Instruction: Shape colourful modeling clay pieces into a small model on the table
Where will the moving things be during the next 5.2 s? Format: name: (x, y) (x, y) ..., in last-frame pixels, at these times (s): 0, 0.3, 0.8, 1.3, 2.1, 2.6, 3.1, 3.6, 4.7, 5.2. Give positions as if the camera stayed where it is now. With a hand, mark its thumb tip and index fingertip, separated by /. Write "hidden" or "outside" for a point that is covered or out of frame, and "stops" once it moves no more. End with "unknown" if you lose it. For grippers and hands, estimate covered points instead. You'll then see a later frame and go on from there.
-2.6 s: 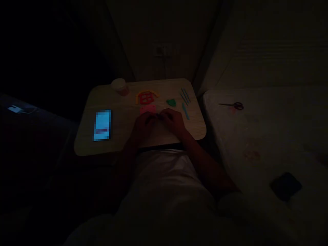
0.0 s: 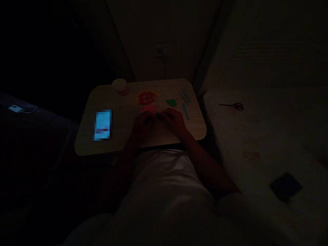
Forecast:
right hand: (161, 114)/(160, 117) (158, 117)/(158, 115) (159, 114)/(160, 119) (159, 117)/(158, 116) (159, 117)/(158, 116) (158, 118)/(158, 117) (158, 118)/(157, 118) (158, 119)/(157, 118) (155, 123)/(156, 119) (161, 113)/(165, 114)

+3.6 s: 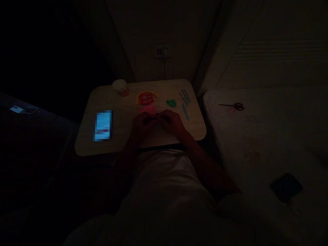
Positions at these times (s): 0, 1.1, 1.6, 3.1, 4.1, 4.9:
left hand: (158, 120)/(155, 119) (156, 119)/(155, 120) (157, 119)/(157, 116) (156, 117)/(158, 111) (158, 121)/(158, 118) (159, 123)/(156, 119)
right hand: (158, 119)/(157, 119) (155, 123)/(156, 120) (161, 113)/(165, 114) (161, 116)/(162, 115) (158, 119)/(159, 118) (183, 106)/(182, 107)

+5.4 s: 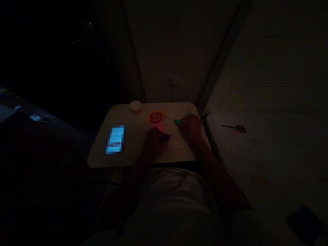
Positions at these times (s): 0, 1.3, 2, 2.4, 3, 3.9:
green clay piece: (178, 122) (173, 130) (172, 129) (151, 111) (130, 98) (157, 118)
left hand: (167, 140)/(165, 136) (173, 124)/(169, 130) (173, 131)/(173, 127) (152, 112)/(150, 110) (128, 98)/(129, 96) (156, 118)/(151, 119)
right hand: (180, 123)/(182, 121) (175, 129)/(174, 130) (176, 128)/(176, 127) (176, 128)/(176, 127) (172, 131)/(171, 133) (164, 115)/(164, 115)

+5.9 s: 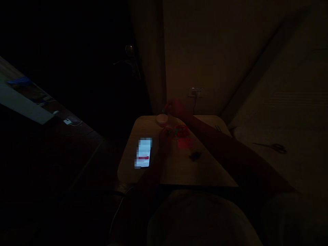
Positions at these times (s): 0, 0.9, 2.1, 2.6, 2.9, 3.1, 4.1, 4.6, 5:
green clay piece: (173, 133) (175, 139) (185, 140) (189, 142) (195, 139) (198, 134) (200, 135) (203, 135) (205, 134)
left hand: (175, 130)/(172, 132) (176, 136)/(175, 135) (184, 139)/(182, 138) (189, 142)/(186, 137) (194, 142)/(192, 134) (189, 135)/(186, 129) (171, 135)/(173, 134) stops
right hand: (167, 109)/(165, 110) (176, 134)/(174, 134) (182, 140)/(181, 139) (186, 143)/(183, 139) (193, 141)/(190, 136) (201, 135)/(196, 134) (202, 135)/(204, 133) (207, 135)/(200, 128) (201, 135)/(200, 128)

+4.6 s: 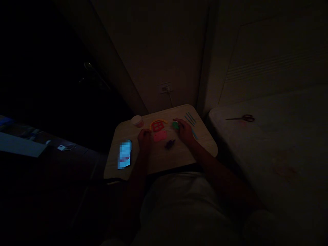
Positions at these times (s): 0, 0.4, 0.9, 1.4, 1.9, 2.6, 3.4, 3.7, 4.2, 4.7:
right hand: (178, 124)/(172, 121) (174, 126)/(173, 120) (172, 129)/(173, 123) (174, 128)/(174, 122) (175, 128)/(174, 123) (174, 127)/(174, 121) (173, 128)/(173, 121) (174, 126)/(173, 127) (176, 121)/(176, 127) (174, 124)/(175, 128)

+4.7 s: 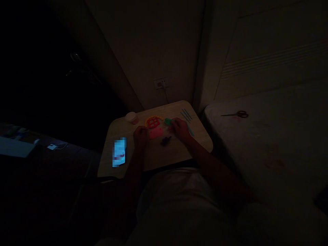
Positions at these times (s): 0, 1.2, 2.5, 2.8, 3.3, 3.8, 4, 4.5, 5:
green clay piece: (168, 122) (175, 120) (175, 119) (177, 121) (173, 123) (172, 122) (175, 121) (171, 126) (173, 121)
right hand: (169, 120)/(170, 125) (171, 122)/(174, 121) (171, 121)/(170, 119) (171, 121)/(171, 122) (171, 123)/(169, 123) (173, 118)/(169, 121) (170, 123)/(170, 118) (168, 126)/(171, 129) (172, 123)/(170, 118)

